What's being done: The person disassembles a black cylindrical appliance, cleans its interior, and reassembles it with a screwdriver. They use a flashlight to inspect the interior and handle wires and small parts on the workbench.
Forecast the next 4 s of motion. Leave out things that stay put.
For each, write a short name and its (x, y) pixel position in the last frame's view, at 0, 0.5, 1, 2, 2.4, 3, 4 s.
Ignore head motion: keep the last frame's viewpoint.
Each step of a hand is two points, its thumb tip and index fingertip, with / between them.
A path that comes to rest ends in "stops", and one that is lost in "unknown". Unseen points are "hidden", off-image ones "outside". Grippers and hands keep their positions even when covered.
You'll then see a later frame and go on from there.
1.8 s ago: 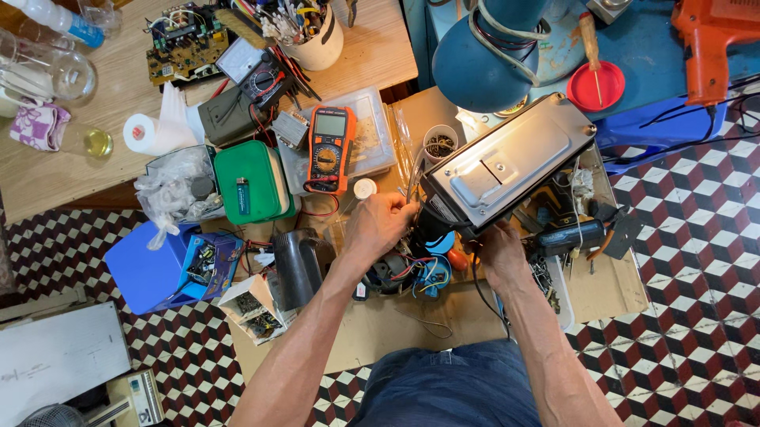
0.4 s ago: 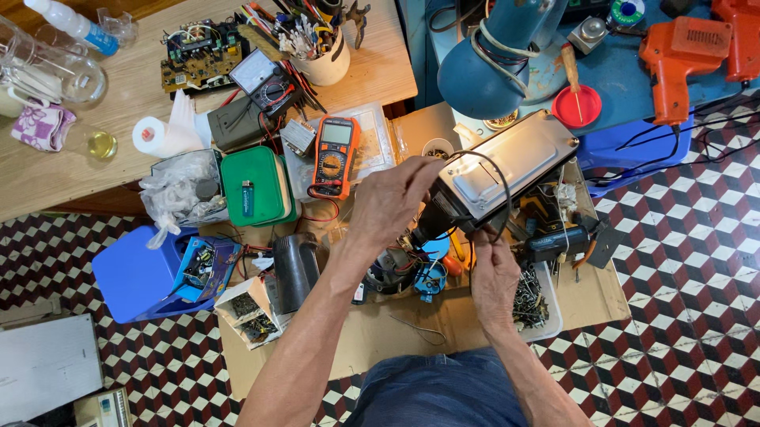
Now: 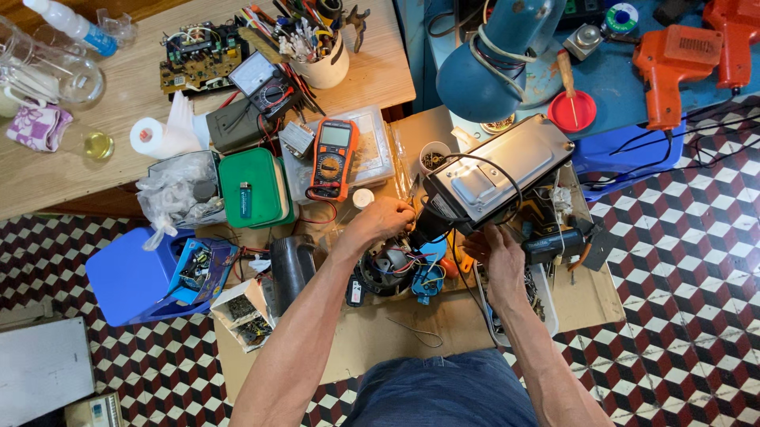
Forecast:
black power cord: (505, 176) (491, 180) (491, 181) (487, 173) (488, 172) (487, 166) (479, 161)
left hand: (413, 211)/(416, 218) (421, 204)/(419, 218) (428, 199)/(431, 211) (425, 176)/(427, 190) (434, 174)/(430, 193) (419, 186)/(424, 173) (435, 194)/(433, 162)
right hand: (491, 225)/(478, 226) (453, 233)/(454, 228) (479, 225)/(474, 223) (477, 232)/(477, 227) (496, 227)/(493, 221) (474, 229)/(499, 209) (478, 217)/(476, 201)

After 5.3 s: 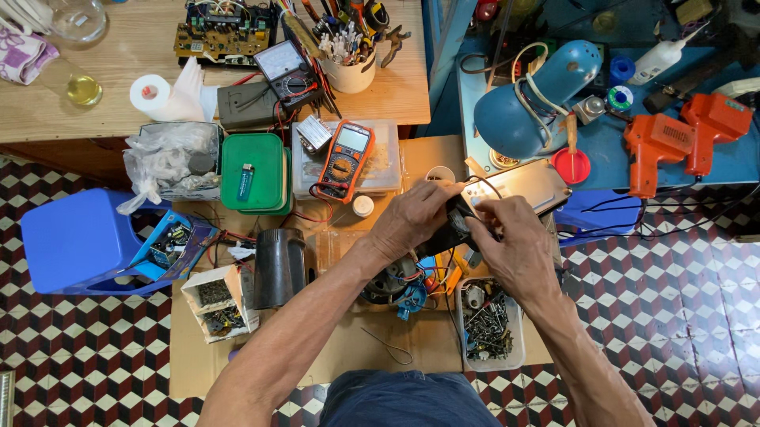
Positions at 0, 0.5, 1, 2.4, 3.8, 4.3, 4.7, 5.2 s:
small black flashlight with gold rim: (337, 300) (337, 300) (337, 300) (337, 300) (337, 300) (337, 300) (331, 294) (317, 351)
black power cord: (487, 186) (479, 181) (497, 190) (505, 214) (502, 201) stops
left hand: (444, 208)/(459, 183) (456, 175)/(454, 158) (449, 188)/(446, 194) (467, 181)/(462, 160) (377, 165)/(391, 170) (344, 311)/(316, 282) (342, 298)/(324, 273) (328, 350)/(308, 329)
right hand: (473, 224)/(482, 207) (494, 197)/(497, 194) (515, 215)/(518, 202) (526, 248)/(523, 246) (541, 246)/(511, 241) (476, 318)/(468, 317) (416, 332)/(417, 326) (406, 337)/(411, 331)

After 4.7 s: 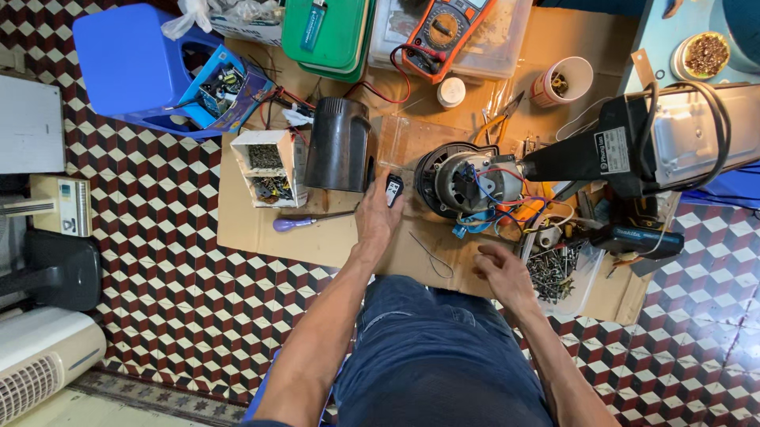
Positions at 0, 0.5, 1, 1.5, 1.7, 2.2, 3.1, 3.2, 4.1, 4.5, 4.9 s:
small black flashlight with gold rim: (392, 190) (366, 243) (374, 212) (386, 139) (381, 143) (373, 146) (407, 134) (406, 135) (409, 136) (359, 117) (345, 135)
left hand: (404, 196)/(389, 164) (377, 247)/(361, 220) (365, 209)/(358, 184) (385, 135)/(376, 107) (371, 131)/(380, 111) (353, 133)/(376, 114) (420, 144)/(409, 109) (420, 143)/(408, 110) (410, 156)/(418, 109) (346, 116)/(358, 101) (328, 123)/(346, 114)
right hand: (475, 253)/(477, 247) (462, 254)/(466, 249) (452, 253)/(452, 248) (475, 267)/(475, 260) (470, 271)/(468, 265) (463, 263)/(461, 257) (472, 276)/(472, 269) (467, 270)/(467, 264) (464, 256)/(466, 250) (460, 262)/(460, 258) (463, 249)/(465, 243)

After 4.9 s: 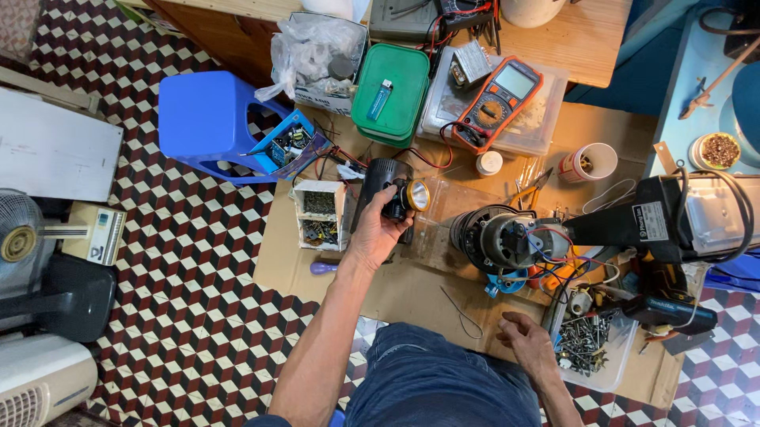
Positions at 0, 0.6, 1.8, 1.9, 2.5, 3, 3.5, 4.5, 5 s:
black cylindrical vented motor cover: (380, 187) (380, 187) (405, 199) (406, 199) (401, 212) (407, 228) (289, 167) (644, 229) (446, 241)
small black flashlight with gold rim: (405, 198) (408, 238) (375, 293) stops
left hand: (391, 187)/(404, 181) (388, 234)/(402, 222) (423, 179)/(383, 164) (422, 178)/(392, 166) (359, 178)/(391, 182) (355, 195)/(395, 192) (235, 187)/(258, 151) (584, 323)/(475, 113) (453, 273)/(355, 195)
right hand: (499, 315)/(499, 310) (519, 325)/(518, 317) (508, 340)/(510, 338) (511, 338)/(512, 335) (506, 315)/(506, 304) (485, 320)/(476, 303) (534, 306)/(519, 288) (633, 328)/outside (576, 285)/(583, 264)

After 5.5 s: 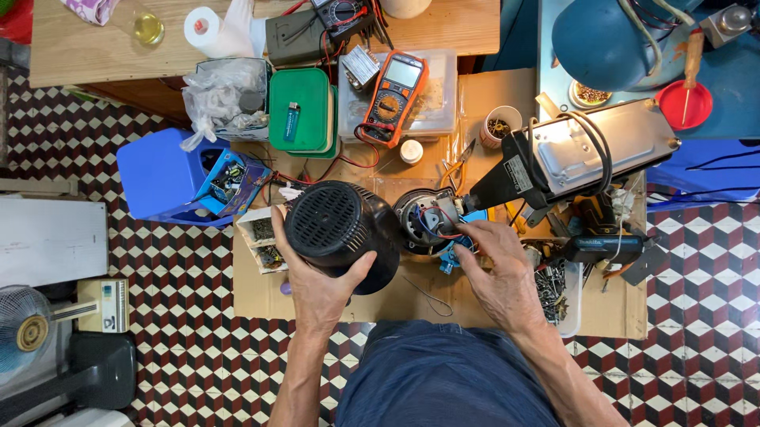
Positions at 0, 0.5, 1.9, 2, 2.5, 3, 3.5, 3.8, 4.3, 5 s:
black cylindrical vented motor cover: (342, 235) (332, 255) (328, 273) (350, 280) (415, 334) (493, 330) (493, 273) (472, 244) (448, 228) (431, 232)
left hand: (372, 257)/(274, 208) (359, 266)/(263, 224) (352, 305)/(227, 244) (371, 299)/(254, 243) (413, 342)/(340, 293) (463, 375)/(488, 360) (510, 346)/(536, 285) (477, 287)/(431, 209) (459, 278)/(399, 173) (436, 277)/(396, 195)
right hand: (456, 251)/(461, 223) (496, 254)/(494, 228) (498, 277)/(491, 260) (488, 278)/(487, 260) (459, 289)/(464, 259) (533, 272)/(483, 262) (532, 264)/(511, 244) (502, 235)/(483, 229) (496, 249)/(470, 241) (480, 246)/(483, 221)

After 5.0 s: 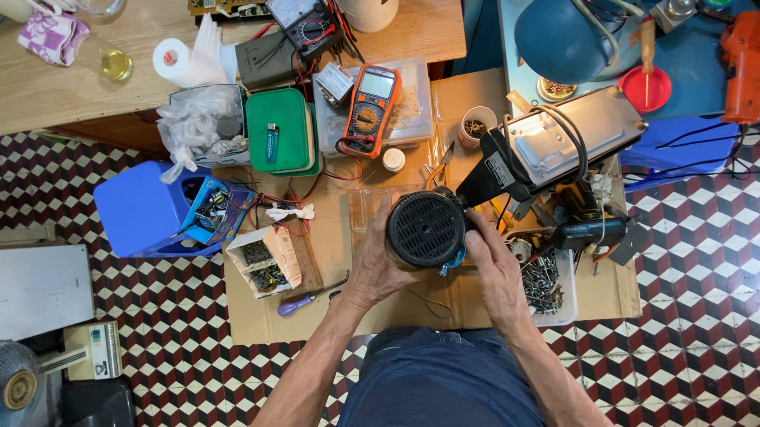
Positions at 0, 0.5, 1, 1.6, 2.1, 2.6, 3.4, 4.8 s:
small black flashlight with gold rim: (340, 306) (340, 306) (335, 295) (532, 255) (527, 227) (500, 220) (495, 224) (503, 227)
left hand: (433, 274)/(385, 197) (411, 261)/(366, 216) (345, 286)/(330, 280) (425, 279)/(356, 214) (432, 267)/(380, 205) (437, 265)/(373, 202) (455, 260)/(398, 191) (452, 260)/(400, 189)
right hand: (474, 238)/(473, 214) (465, 237)/(488, 198) (471, 288)/(472, 262) (519, 275)/(526, 223) (543, 227)/(522, 207) (482, 238)/(506, 181) (479, 256)/(499, 182) (486, 248)/(506, 185)

